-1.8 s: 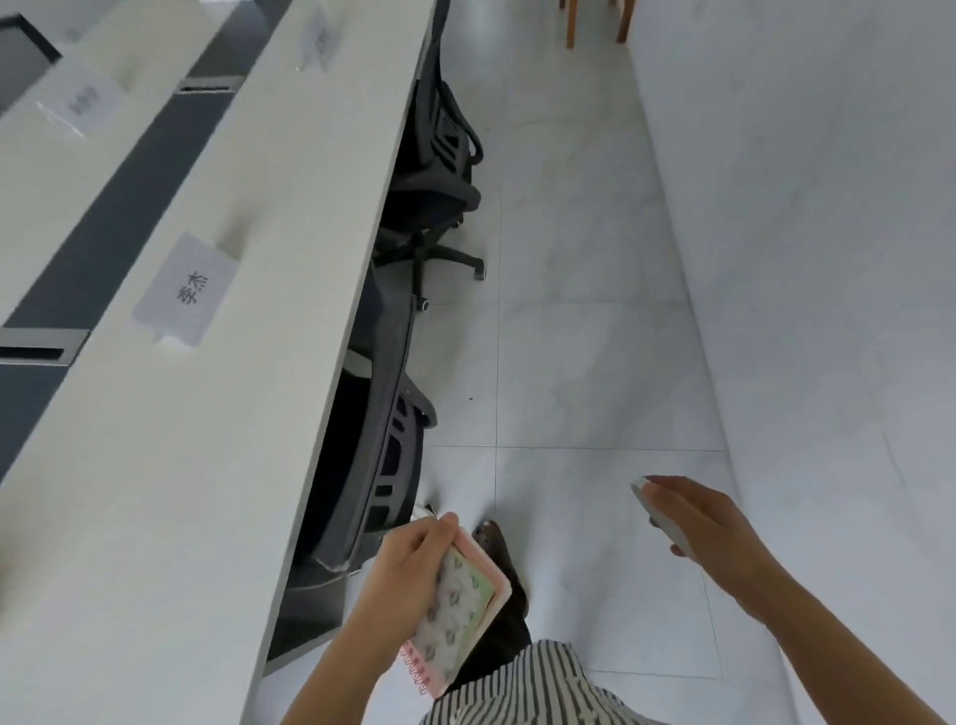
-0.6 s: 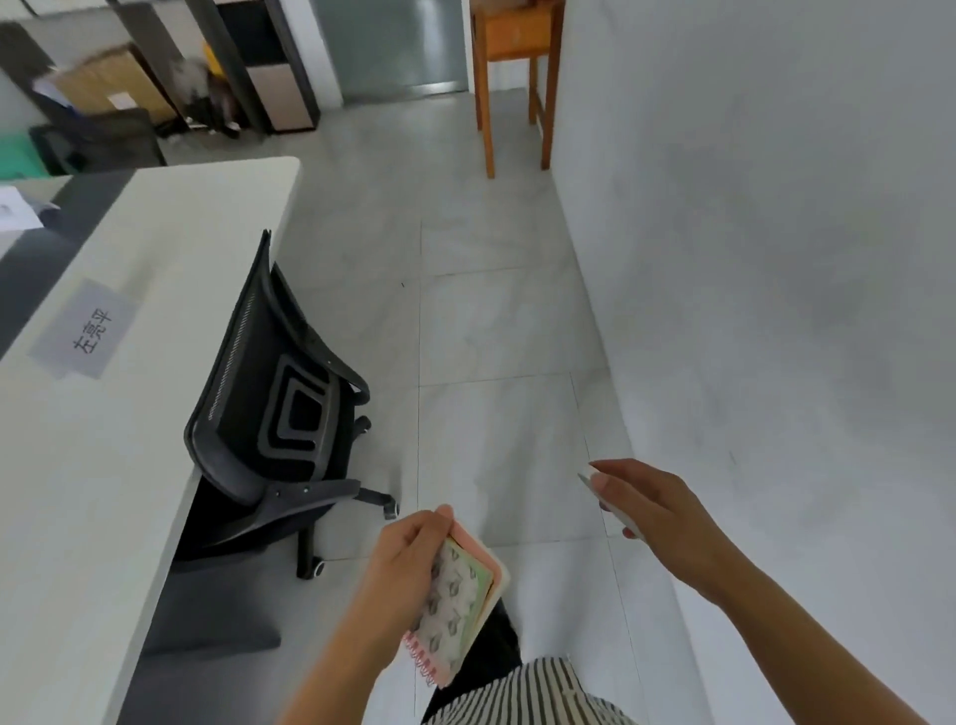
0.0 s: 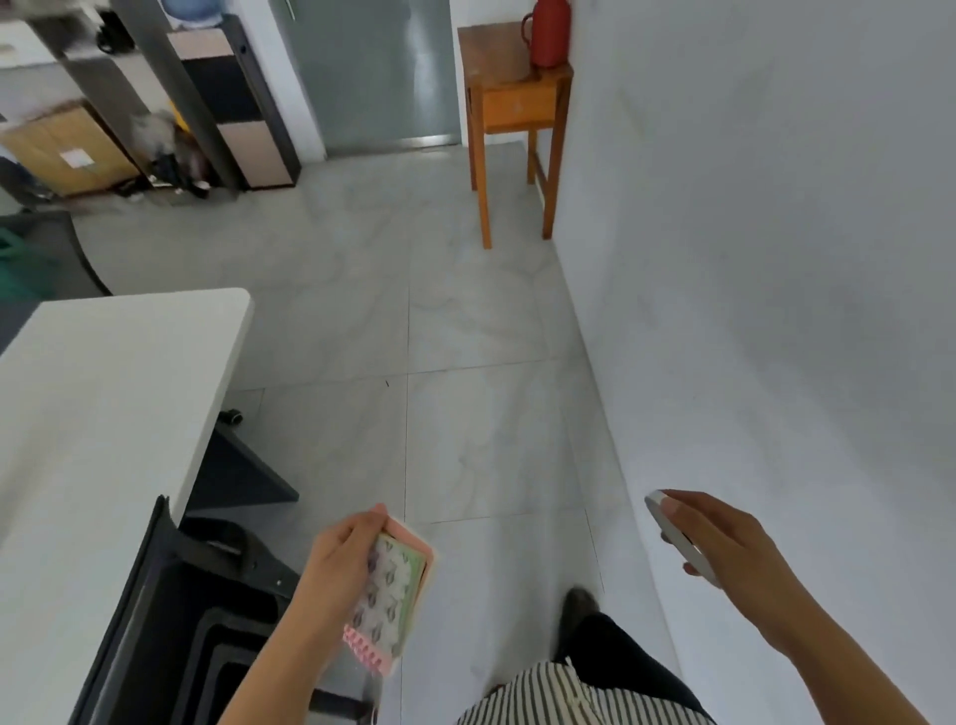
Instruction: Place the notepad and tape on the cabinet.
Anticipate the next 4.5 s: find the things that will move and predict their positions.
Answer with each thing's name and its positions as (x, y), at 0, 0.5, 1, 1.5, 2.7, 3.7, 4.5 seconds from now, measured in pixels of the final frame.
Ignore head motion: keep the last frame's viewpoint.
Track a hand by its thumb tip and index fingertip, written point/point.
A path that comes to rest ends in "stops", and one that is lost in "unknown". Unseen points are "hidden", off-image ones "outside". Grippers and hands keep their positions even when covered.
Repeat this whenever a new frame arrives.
small stack of pink and patterned notepads: (388, 593) (449, 231) (341, 149) (282, 78) (78, 35) outside outside
white tape roll: (680, 535) (530, 250) (449, 158) (373, 104) (164, 54) (36, 29) outside
left hand: (380, 507)/(386, 555) (431, 239)/(437, 260) (331, 170)/(338, 178) (275, 104)/(280, 103) (77, 58)/(81, 55) outside outside
right hand: (664, 502)/(647, 504) (516, 212)/(511, 224) (428, 124)/(425, 132) (352, 75)/(353, 85) (140, 33)/(142, 40) (9, 9)/(11, 15) outside

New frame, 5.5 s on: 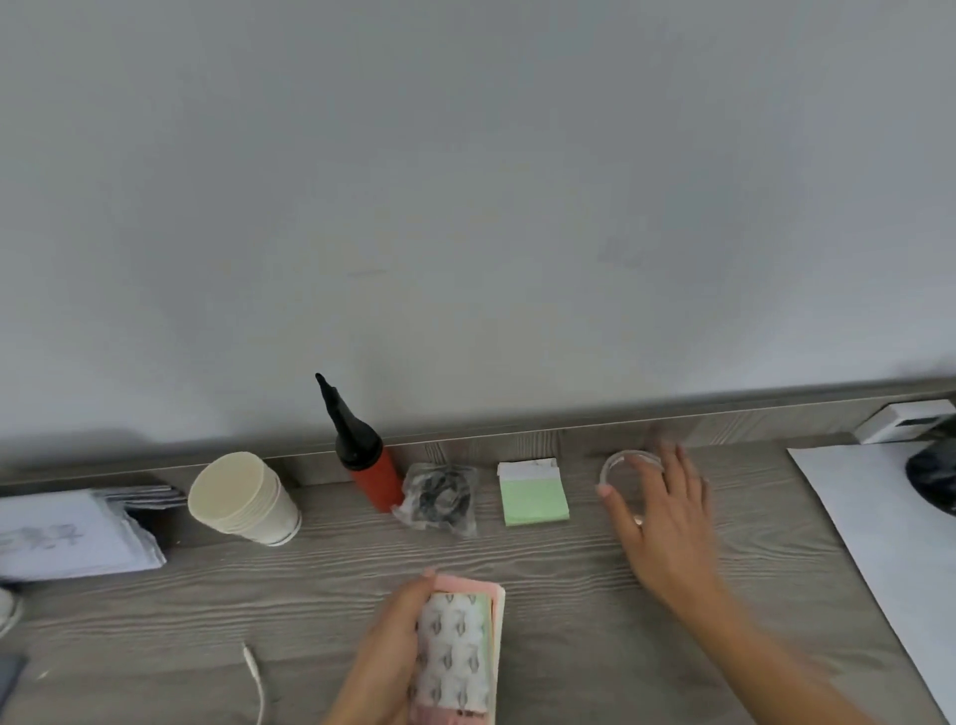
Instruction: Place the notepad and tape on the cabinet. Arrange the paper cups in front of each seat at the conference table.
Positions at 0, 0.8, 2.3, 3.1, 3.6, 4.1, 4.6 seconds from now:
small stack of pink and patterned notepads: (456, 652) (536, 500) (526, 505) (526, 505) (526, 505) hidden hidden
stack of white paper cups: (246, 499) (246, 499) (309, 605) outside outside outside hidden
left hand: (441, 578)/(463, 608) (533, 548)/(523, 486) (311, 663)/(281, 569) outside unknown
right hand: (606, 487)/(624, 466) (562, 495)/(564, 479) (414, 656)/(435, 602) outside outside unknown

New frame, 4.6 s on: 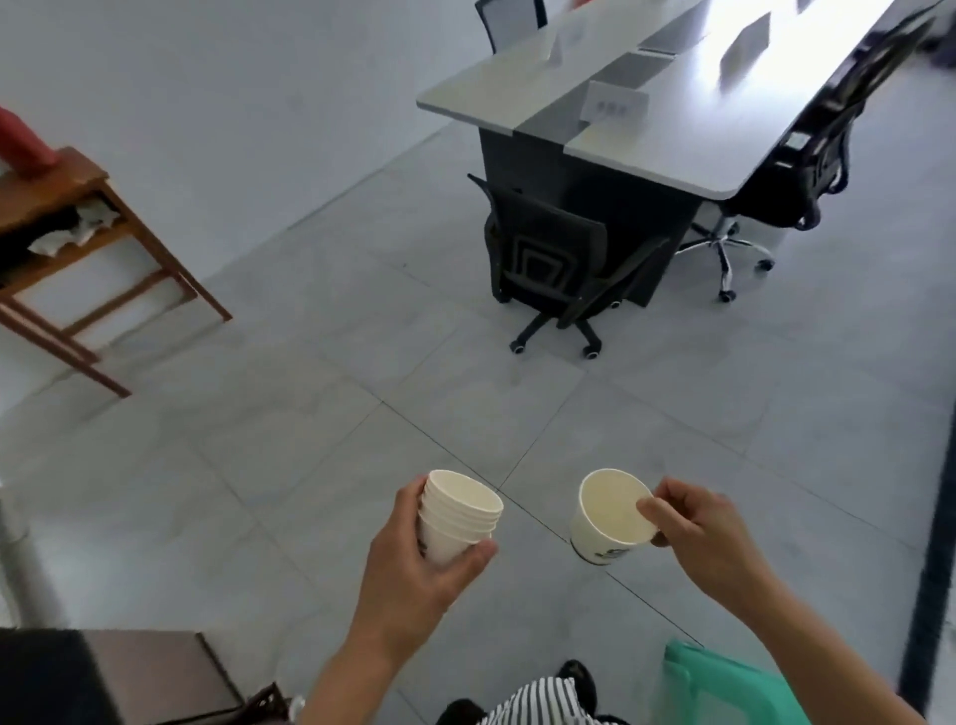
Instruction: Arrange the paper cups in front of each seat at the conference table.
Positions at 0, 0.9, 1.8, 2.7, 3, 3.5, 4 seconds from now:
stack of white paper cups: (456, 519) (656, 152) (705, 40) (629, 59) (633, 59) (724, 32) (887, 47)
white paper cup: (609, 517) (732, 255) (764, 93) (646, 92) stops
left hand: (494, 550)/(451, 487) (670, 169)/(661, 151) (720, 48)/(701, 44) (645, 66)/(623, 65) (648, 68)/(627, 64) (736, 44)/(720, 37) (888, 69)/(889, 50)
right hand: (640, 503)/(651, 530) (759, 238)/(762, 251) (781, 76)/(791, 77) (659, 75)/(660, 83) (659, 72)/(664, 82) (766, 66)/(767, 71) (937, 98)/(938, 104)

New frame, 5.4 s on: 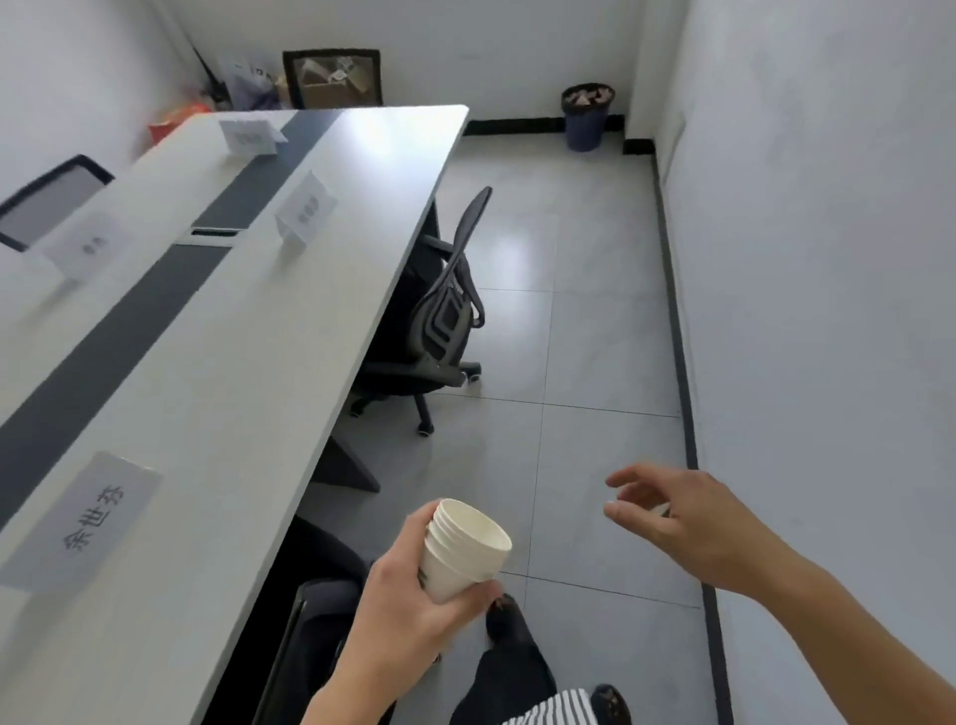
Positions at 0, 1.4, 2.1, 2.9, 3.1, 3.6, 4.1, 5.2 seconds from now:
stack of white paper cups: (462, 552) (186, 342) (34, 517) (82, 393) (168, 335) (421, 280) (514, 149) (514, 26)
white paper cup: hidden (195, 322) (45, 462) stops
left hand: (502, 594)/(467, 512) (227, 330)/(161, 332) (67, 483)/(10, 526) (117, 379)/(64, 385) (202, 333)/(155, 320) (443, 296)/(423, 260) (529, 153)/(522, 143) (530, 29)/(512, 19)
right hand: (601, 507)/(601, 487) (193, 295)/(196, 293) (49, 436)/(68, 441) (150, 349)/(161, 349) (247, 316)/(253, 318) (493, 299)/(497, 302) (579, 170)/(579, 171) (518, 40)/(521, 40)

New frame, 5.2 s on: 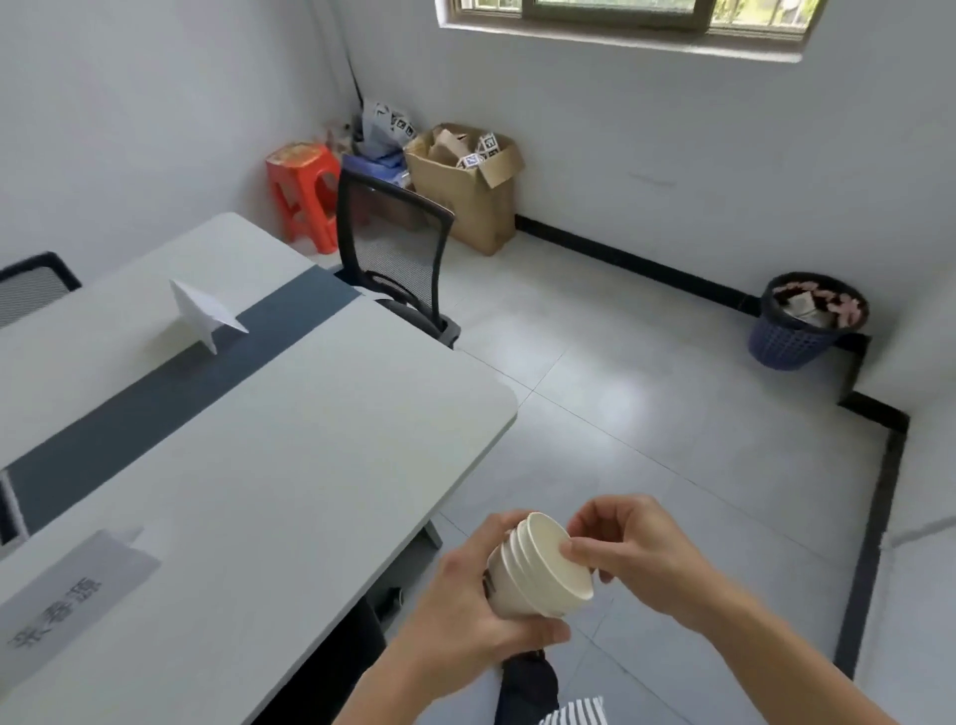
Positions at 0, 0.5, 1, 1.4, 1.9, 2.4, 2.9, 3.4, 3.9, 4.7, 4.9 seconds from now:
stack of white paper cups: (530, 570) (390, 358) (285, 434) (133, 530) (76, 630) (80, 553) (299, 396) (616, 304) (632, 186) (535, 83) (500, 91)
white paper cup: (556, 559) (517, 311) (331, 342) (138, 432) (84, 491) stops
white paper cup: hidden hidden hidden hidden hidden hidden hidden hidden (645, 175) (572, 71) (533, 67)
left hand: (567, 630)/(548, 524) (421, 357)/(386, 328) (295, 400)/(255, 429) (136, 492)/(108, 529) (69, 595)/(51, 635) (81, 516)/(60, 544) (322, 377)/(295, 377) (648, 328)/(619, 282) (655, 201)/(640, 173) (557, 79)/(529, 81) (512, 78)/(484, 92)
right hand: (559, 548)/(566, 552) (543, 304)/(549, 314) (343, 324)/(353, 328) (147, 408)/(162, 419) (93, 472)/(114, 483) (155, 431)/(176, 432) (417, 377)/(424, 381) (659, 320)/(660, 326) (653, 198)/(653, 203) (584, 74)/(591, 80) (540, 70)/(548, 73)

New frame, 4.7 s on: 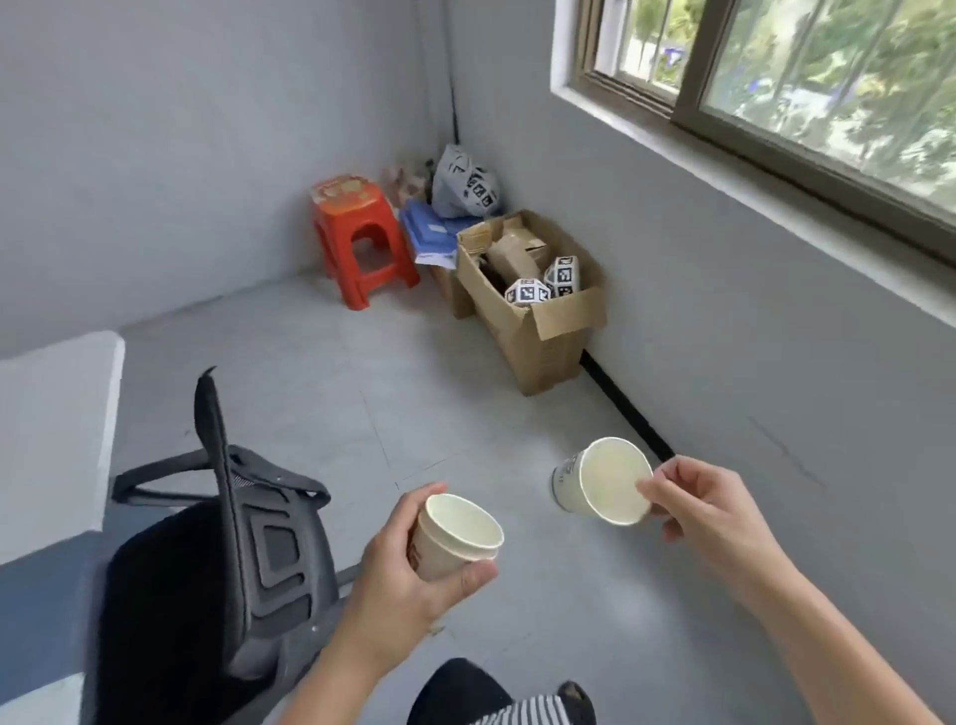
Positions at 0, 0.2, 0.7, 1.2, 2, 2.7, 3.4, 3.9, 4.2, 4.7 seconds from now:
stack of white paper cups: (453, 540) (387, 481) (278, 271) (160, 232) outside outside outside outside outside outside
white paper cup: (603, 481) (543, 390) (415, 259) (264, 204) outside outside outside outside stops
left hand: (502, 578)/(461, 496) (421, 471)/(382, 433) (285, 246)/(270, 253) (166, 208)/(145, 232) outside outside outside outside outside outside
right hand: (641, 484)/(654, 507) (566, 378)/(580, 393) (428, 247)/(435, 257) (274, 192)/(285, 196) outside outside outside outside outside outside

